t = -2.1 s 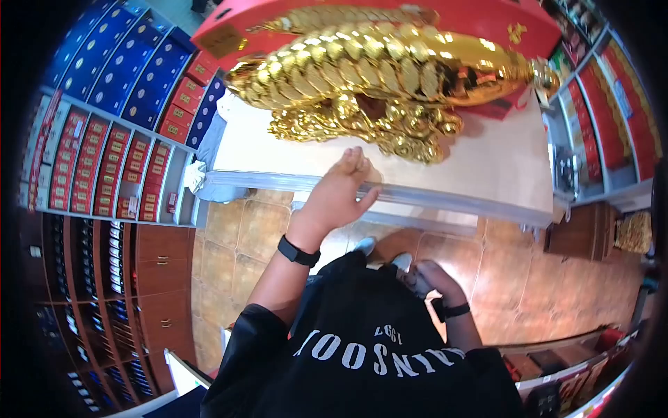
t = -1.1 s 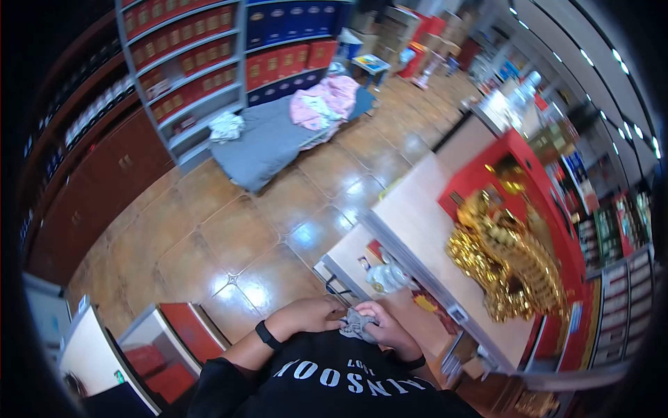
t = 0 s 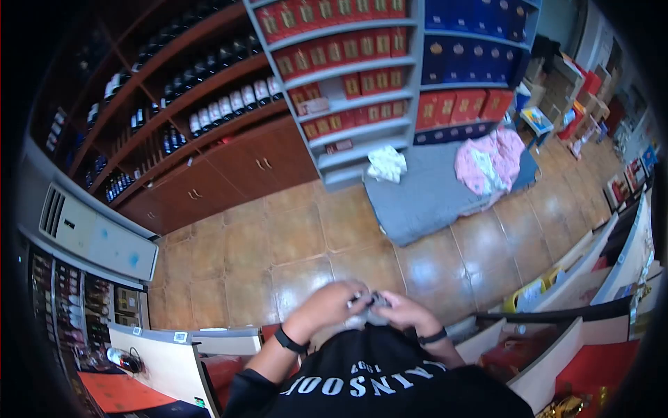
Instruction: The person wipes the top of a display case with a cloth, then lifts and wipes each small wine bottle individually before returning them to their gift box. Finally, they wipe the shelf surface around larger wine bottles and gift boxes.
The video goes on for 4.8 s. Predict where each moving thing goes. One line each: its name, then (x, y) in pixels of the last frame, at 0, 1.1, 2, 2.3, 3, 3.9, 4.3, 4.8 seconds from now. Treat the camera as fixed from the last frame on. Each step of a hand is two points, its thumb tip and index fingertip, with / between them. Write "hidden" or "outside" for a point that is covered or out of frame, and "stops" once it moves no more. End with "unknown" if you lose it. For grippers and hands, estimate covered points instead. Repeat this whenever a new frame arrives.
grey cleaning cloth: (361, 310) (391, 269) (481, 253) (500, 235) (548, 205) (598, 265) (611, 281) (609, 300)
left hand: (367, 302)/(364, 296) (303, 166)/(322, 164) (474, 249)/(475, 245) (504, 228)/(503, 224) (540, 197)/(537, 198) (597, 242)/(593, 244) (612, 263)/(612, 271) (614, 271)/(617, 282)
right hand: (371, 310)/(366, 299) (388, 274)/(390, 273) (482, 261)/(488, 250) (493, 245)/(496, 242) (551, 199)/(552, 208) (602, 272)/(599, 271) (610, 282)/(612, 287) (609, 298)/(609, 305)

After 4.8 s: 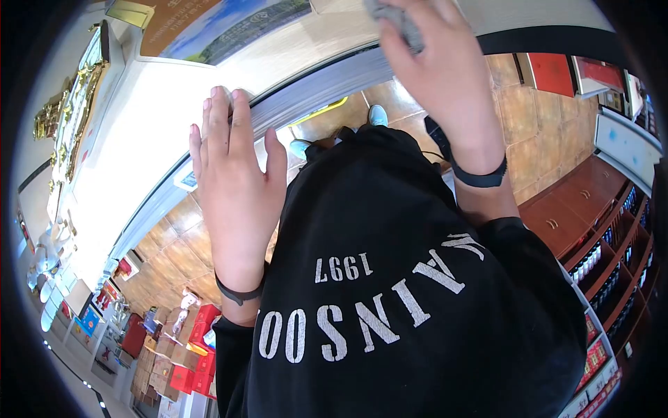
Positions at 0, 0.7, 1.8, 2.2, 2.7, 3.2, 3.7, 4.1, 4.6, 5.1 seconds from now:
grey cleaning cloth: (395, 21) (342, 29) (431, 5) (399, 21) (439, 9) (375, 32) (423, 17) (364, 35) (366, 39) (290, 67)
right hand: (393, 30)/(392, 3) (346, 61)/(348, 39) (446, 30)/(434, 4) (408, 40)/(397, 9) (455, 31)/(446, 2) (398, 59)/(378, 28) (439, 34)/(423, 8) (392, 58)/(369, 31) (393, 63)/(371, 33) (320, 102)/(299, 75)

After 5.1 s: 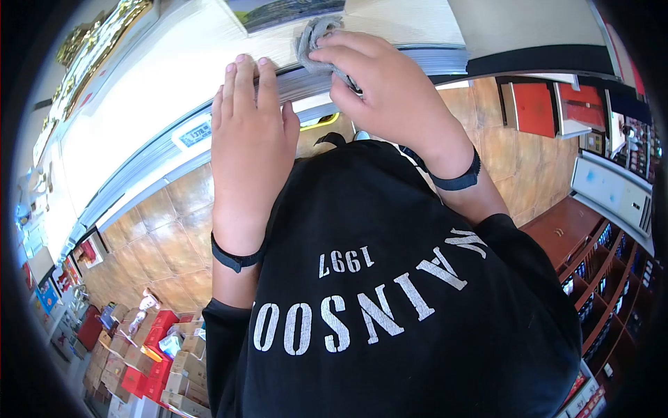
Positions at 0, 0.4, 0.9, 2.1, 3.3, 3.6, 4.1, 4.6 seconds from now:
grey cleaning cloth: (318, 45) (273, 58) (192, 92) (202, 89) (139, 104) (110, 136) (149, 84) (136, 105)
left hand: (282, 101)/(269, 62) (189, 152)/(170, 126) (150, 170)/(135, 153) (147, 163)/(135, 151) (119, 197)/(112, 167) (117, 194)/(112, 165) stops
right hand: (336, 80)/(323, 54) (297, 93)/(274, 69) (222, 129)/(202, 104) (242, 127)/(209, 106) (145, 136)/(138, 120) (113, 174)/(105, 156) (160, 108)/(157, 90) (151, 121)/(142, 97)

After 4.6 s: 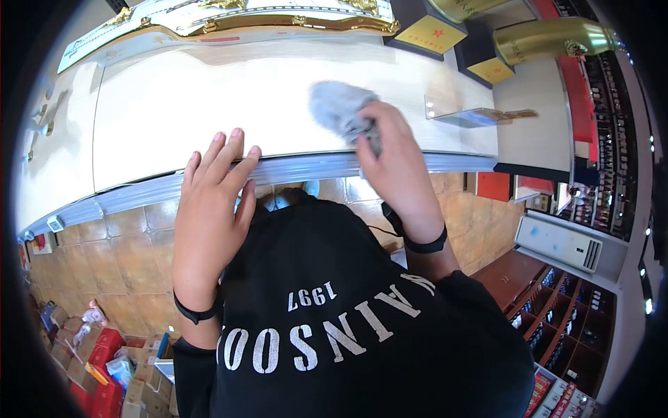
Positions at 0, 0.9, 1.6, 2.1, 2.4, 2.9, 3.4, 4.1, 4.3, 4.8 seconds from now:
grey cleaning cloth: (344, 111) (337, 79) (333, 82) (354, 99) (351, 84) (293, 80) (287, 104) (228, 95) (287, 109) (221, 106)
left hand: (242, 183)/(254, 149) (239, 185)/(251, 152) (242, 184)/(249, 152) (239, 185)/(247, 154) (239, 187)/(245, 155) (239, 190)/(241, 158) (238, 190)/(240, 157) (237, 188)/(242, 155) (240, 190)/(244, 157) (244, 195)/(244, 166)
right hand: (363, 138)/(366, 112) (351, 113)/(332, 82) (345, 120)/(323, 87) (371, 143)/(359, 112) (349, 131)/(347, 89) (276, 153)/(289, 83) (296, 155)/(283, 103) (239, 124)/(238, 97) (234, 86)/(248, 71) (328, 177)/(299, 148)

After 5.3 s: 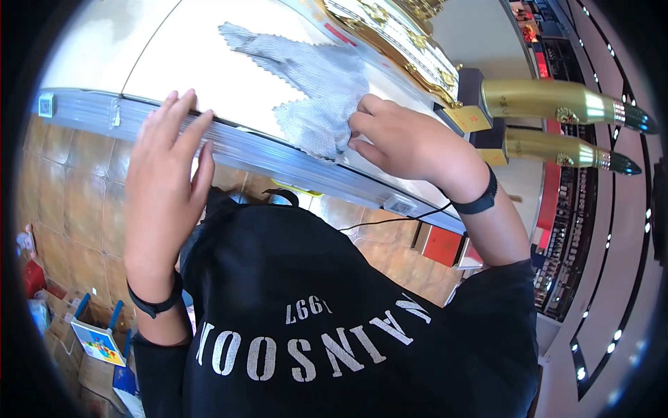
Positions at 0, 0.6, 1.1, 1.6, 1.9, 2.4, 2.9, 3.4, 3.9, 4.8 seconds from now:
grey cleaning cloth: (316, 92) (218, 75) (265, 41) (211, 14) (154, 39) (239, 67) (179, 44) (169, 72) (190, 72) (294, 212)
left hand: (198, 144)/(202, 114) (183, 138)/(183, 110) (180, 139)/(185, 109) (180, 145)/(184, 108) (163, 148)/(165, 114) (105, 112)/(104, 85) (105, 110)/(108, 85) (106, 113)/(105, 87) (105, 118)/(104, 74) (278, 219)/(281, 208)
right hand: (359, 145)/(364, 134) (232, 105)/(247, 93) (291, 59)/(297, 46) (218, 5)/outside (178, 48)/(155, 43) (290, 91)/(270, 71) (211, 48)/(180, 22) (212, 98)/(186, 83) (240, 120)/(240, 88) (286, 229)/(308, 169)

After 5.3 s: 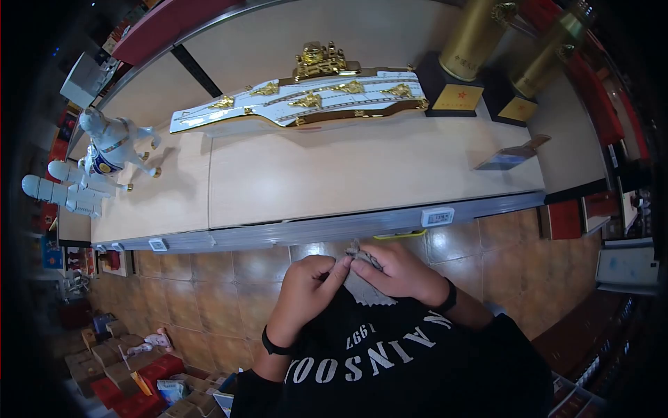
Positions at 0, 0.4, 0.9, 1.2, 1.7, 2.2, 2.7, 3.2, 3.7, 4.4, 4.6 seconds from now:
grey cleaning cloth: (364, 274) (429, 176) (365, 249) (374, 284) (427, 312) (499, 327) (528, 296) (566, 208) (564, 206) (554, 207) (563, 203)
left hand: (348, 263)/(332, 277) (348, 247)/(349, 235) (352, 260)/(347, 243) (354, 283)/(362, 278) (400, 303)/(407, 290) (472, 309)/(481, 300) (521, 270)/(530, 257) (573, 207)/(581, 186) (568, 206)/(578, 182) stops
right hand: (351, 270)/(358, 257) (425, 197)/(435, 166) (374, 267)/(373, 227) (381, 282)/(384, 255) (428, 311)/(440, 298) (498, 329)/(504, 318) (532, 295)/(530, 289) (560, 212)/(571, 207) (559, 209)/(567, 202) (552, 207)/(555, 204) (562, 203)/(564, 201)

